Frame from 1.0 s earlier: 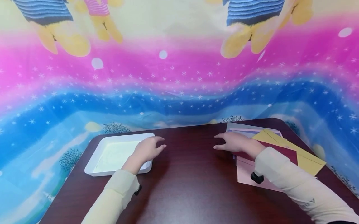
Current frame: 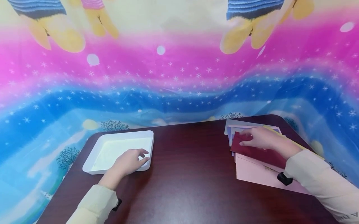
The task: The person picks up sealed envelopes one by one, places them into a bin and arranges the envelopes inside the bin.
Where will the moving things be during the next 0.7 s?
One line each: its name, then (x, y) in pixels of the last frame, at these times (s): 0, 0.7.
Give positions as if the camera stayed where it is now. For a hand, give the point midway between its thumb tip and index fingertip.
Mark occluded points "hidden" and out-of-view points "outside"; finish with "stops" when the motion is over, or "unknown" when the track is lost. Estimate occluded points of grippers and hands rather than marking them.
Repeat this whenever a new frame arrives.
left hand: (150, 158) (148, 169)
right hand: (242, 140) (270, 148)

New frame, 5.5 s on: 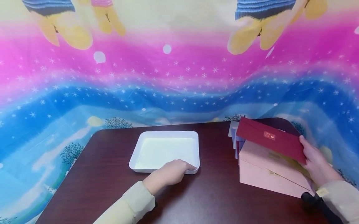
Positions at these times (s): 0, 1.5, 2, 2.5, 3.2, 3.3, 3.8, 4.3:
white plastic tray: (166, 152) (180, 151) stops
dark red envelope: hidden hidden hidden (237, 134) (215, 136) (212, 136) (197, 138) (185, 144)
left hand: (192, 171) (202, 164) (170, 146) (153, 142) (152, 144) stops

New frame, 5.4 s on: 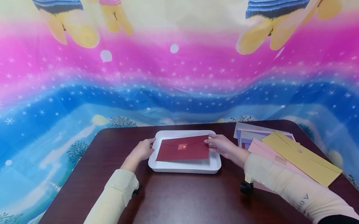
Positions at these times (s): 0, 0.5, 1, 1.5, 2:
right hand: (209, 139) (208, 140) (207, 139) (211, 134) (231, 126)

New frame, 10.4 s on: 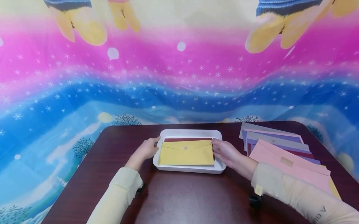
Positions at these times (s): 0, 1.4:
right hand: (215, 142) (237, 124)

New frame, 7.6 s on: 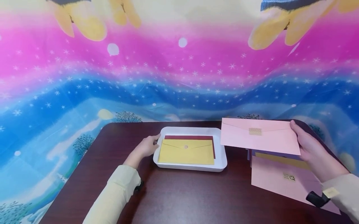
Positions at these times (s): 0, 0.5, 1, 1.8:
pink envelope: hidden hidden (221, 137) (200, 146)

